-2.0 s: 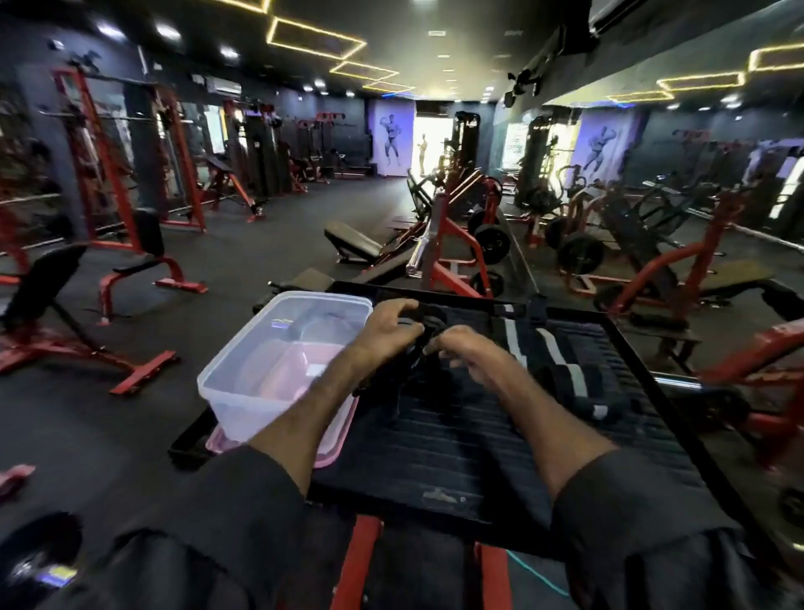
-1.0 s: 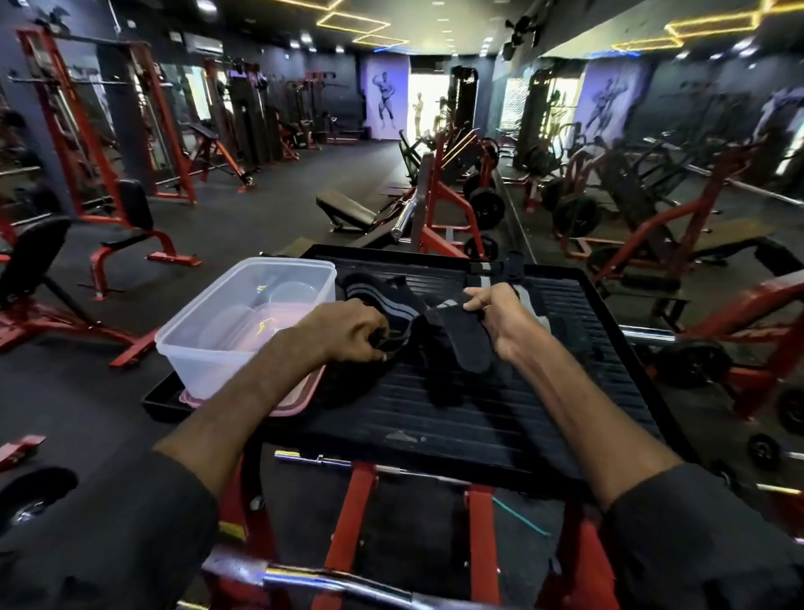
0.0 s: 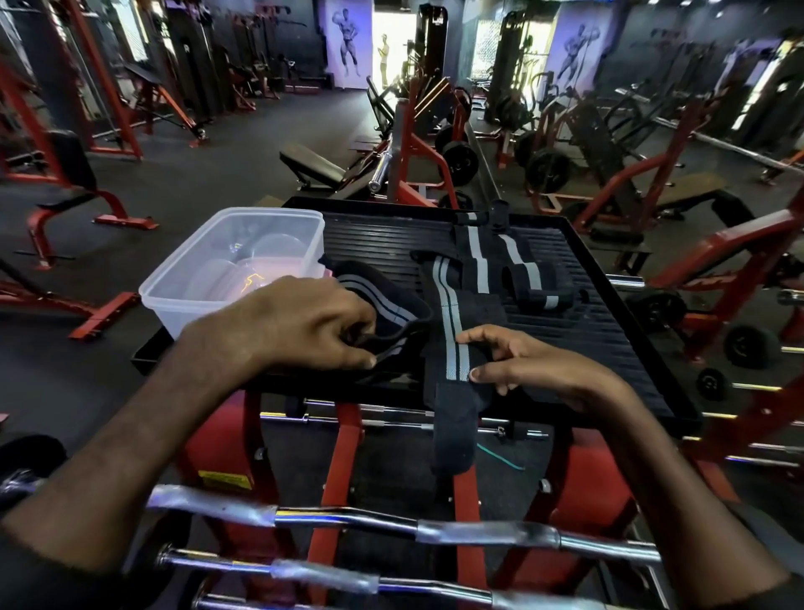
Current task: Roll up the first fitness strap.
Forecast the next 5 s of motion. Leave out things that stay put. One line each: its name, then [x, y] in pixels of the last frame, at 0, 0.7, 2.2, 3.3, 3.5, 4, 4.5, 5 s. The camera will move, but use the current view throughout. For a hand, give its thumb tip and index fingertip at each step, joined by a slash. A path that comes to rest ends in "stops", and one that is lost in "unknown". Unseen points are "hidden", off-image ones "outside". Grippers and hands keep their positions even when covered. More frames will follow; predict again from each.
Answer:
black wrist strap with two grey stripes: [379, 308] [413, 360] [408, 334] [415, 325] stops
left hand: [377, 361]/[360, 338] [402, 326]/[412, 329] [400, 272]/[404, 272] [409, 262]/[409, 249] [410, 265]/[410, 252] [408, 269]/[409, 253] [408, 266]/[407, 248] [414, 274]/[416, 262]
right hand: [471, 373]/[453, 341] [490, 372]/[474, 355] [410, 269]/[401, 239] [429, 257]/[428, 247] [428, 260]/[428, 250] [428, 267]/[426, 254] [427, 248]/[424, 263] [429, 271]/[425, 258]

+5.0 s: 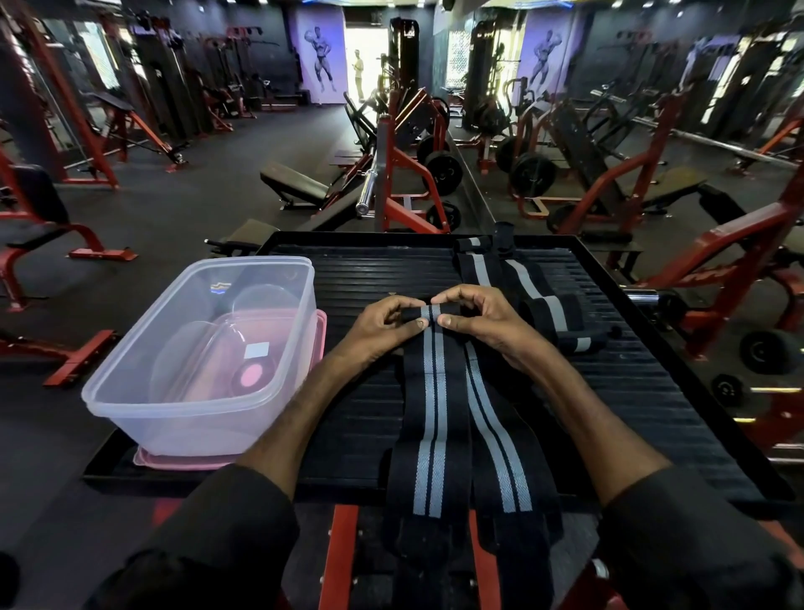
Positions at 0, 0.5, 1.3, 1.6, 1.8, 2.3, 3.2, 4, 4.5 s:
black wrist strap with two grey stripes: [435, 390] [437, 385] [434, 381] [436, 385] [435, 382] [435, 376] [423, 386] [432, 399] [429, 406]
left hand: [424, 325]/[424, 309] [430, 329]/[426, 301] [421, 315]/[426, 302] [423, 335]/[429, 311] [425, 341]/[425, 308] [432, 335]/[431, 311] [419, 355]/[412, 329] [421, 361]/[422, 348] [423, 387]/[419, 345]
right hand: [442, 321]/[436, 305] [441, 300]/[434, 302] [439, 321]/[431, 305] [445, 339]/[434, 315] [444, 327]/[431, 301] [449, 306]/[443, 310] [434, 351]/[435, 324] [439, 345]/[432, 328] [443, 346]/[433, 330]

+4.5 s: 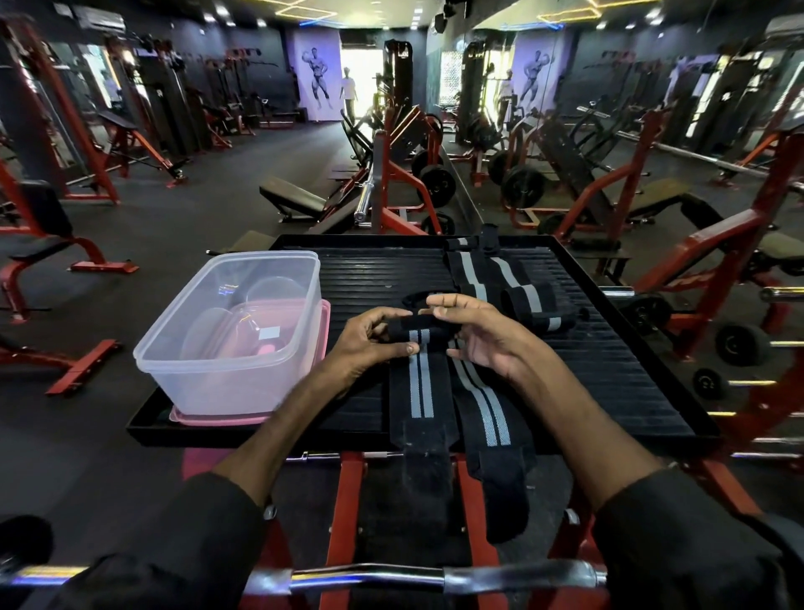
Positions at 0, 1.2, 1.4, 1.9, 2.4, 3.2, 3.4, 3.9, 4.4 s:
black wrist strap with two grey stripes: [420, 371] [418, 349] [415, 344] [419, 348] [418, 333] [418, 326] [421, 332] [415, 324] [413, 317]
left hand: [414, 355]/[411, 320] [404, 358]/[400, 320] [400, 361]/[397, 317] [410, 333]/[418, 334] [411, 355]/[407, 320] [416, 349]/[406, 317] [418, 362]/[408, 315] [415, 356]/[408, 313] [415, 347]/[401, 311]
right hand: [430, 319]/[422, 307] [432, 327]/[420, 305] [421, 333]/[415, 323] [426, 341]/[423, 311] [430, 315]/[418, 301] [433, 346]/[421, 306] [432, 318]/[419, 303] [425, 322]/[419, 301] [419, 333]/[412, 310]

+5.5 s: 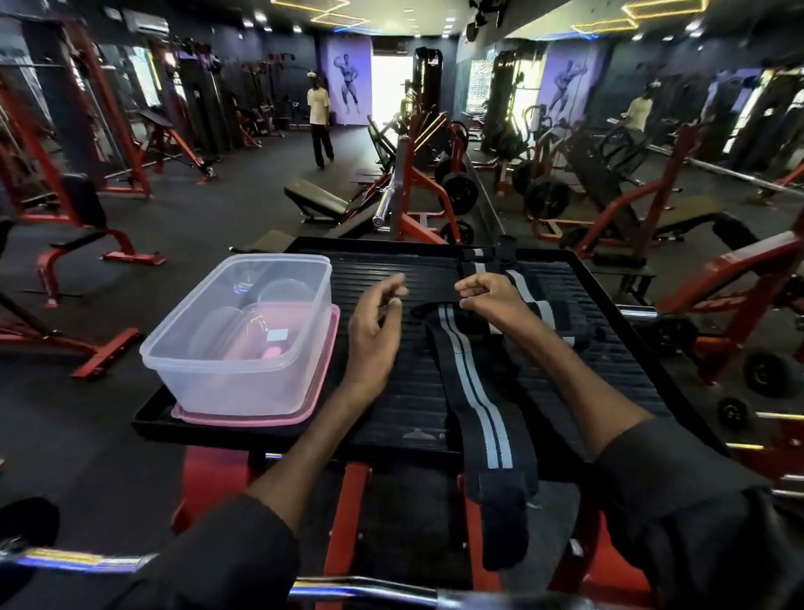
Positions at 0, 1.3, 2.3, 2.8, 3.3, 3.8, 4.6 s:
black wrist strap with two grey stripes: [476, 394] [488, 360] [495, 363] [496, 368] [500, 363] [498, 373] [500, 373]
left hand: [395, 302]/[403, 279] [439, 311]/[444, 297] [453, 306]/[450, 299] [453, 314]/[455, 301] [456, 316]/[455, 296] [455, 327]/[455, 309] [460, 336]/[459, 310]
right hand: [463, 307]/[455, 292] [470, 306]/[459, 288] [466, 300]/[465, 291] [471, 306]/[465, 294] [478, 291]/[467, 284] [472, 306]/[465, 310] [473, 309]/[466, 310]

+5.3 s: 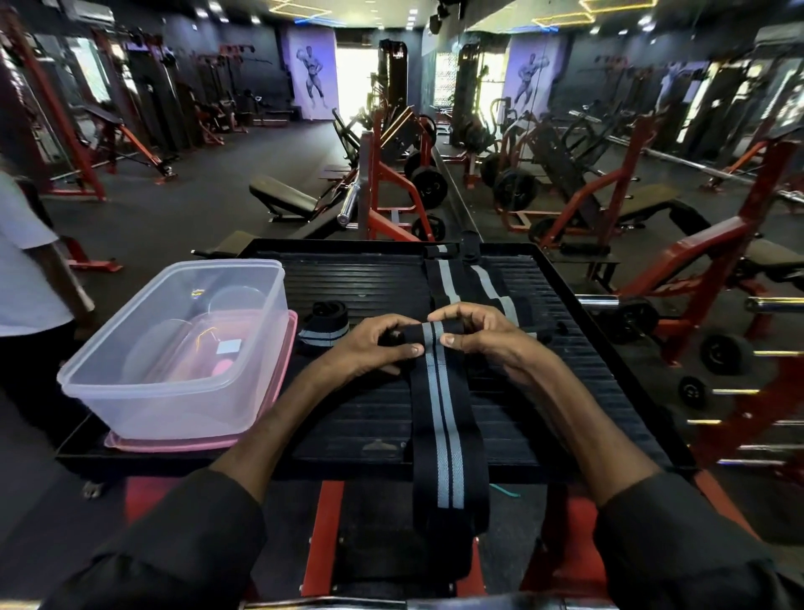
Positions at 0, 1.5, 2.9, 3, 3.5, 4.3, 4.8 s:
black wrist strap with two grey stripes: [443, 405] [432, 414] [424, 407] [421, 407] [423, 411] [422, 388] [418, 385]
left hand: [419, 349]/[423, 328] [420, 361]/[419, 323] [420, 368]/[419, 331] [416, 368]/[418, 339] [410, 390]/[409, 346] [408, 400]/[408, 358] [404, 405]/[410, 355]
right hand: [441, 341]/[430, 320] [442, 328]/[433, 333] [429, 344]/[424, 344] [428, 350]/[424, 345] [430, 355]/[419, 335] [431, 398]/[421, 353] [424, 376]/[419, 359]

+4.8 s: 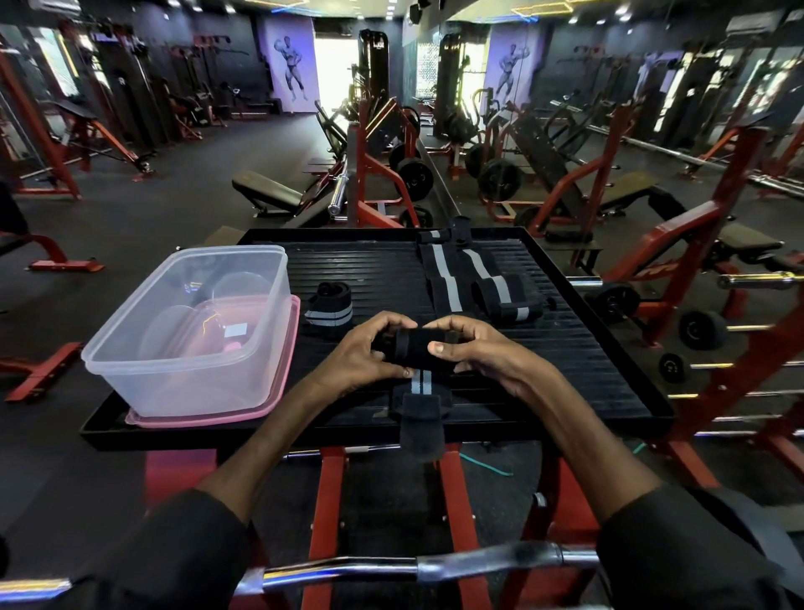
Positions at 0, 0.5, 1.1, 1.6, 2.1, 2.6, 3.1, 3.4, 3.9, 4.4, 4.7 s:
black wrist strap with two grey stripes: [422, 356] [424, 347] [422, 338] [424, 329] [423, 334] [425, 326] [424, 347] [427, 335] [460, 342] [449, 336] [431, 325]
left hand: [409, 375]/[413, 329] [414, 371]/[410, 332] [418, 359]/[419, 319] [419, 354]/[413, 322] [421, 365]/[415, 311] [420, 352]/[414, 315] [419, 380]/[421, 322] [420, 354]/[425, 302] [415, 333]/[421, 305] [404, 327]/[409, 301] [370, 291]/[364, 257]
right hand: [427, 346]/[422, 332] [438, 354]/[423, 315] [431, 335]/[424, 315] [439, 361]/[426, 313] [432, 328]/[420, 321] [436, 349]/[426, 304] [437, 378]/[424, 345] [434, 375]/[430, 332] [446, 380]/[454, 337] [431, 353]/[439, 307] [409, 343]/[417, 298]

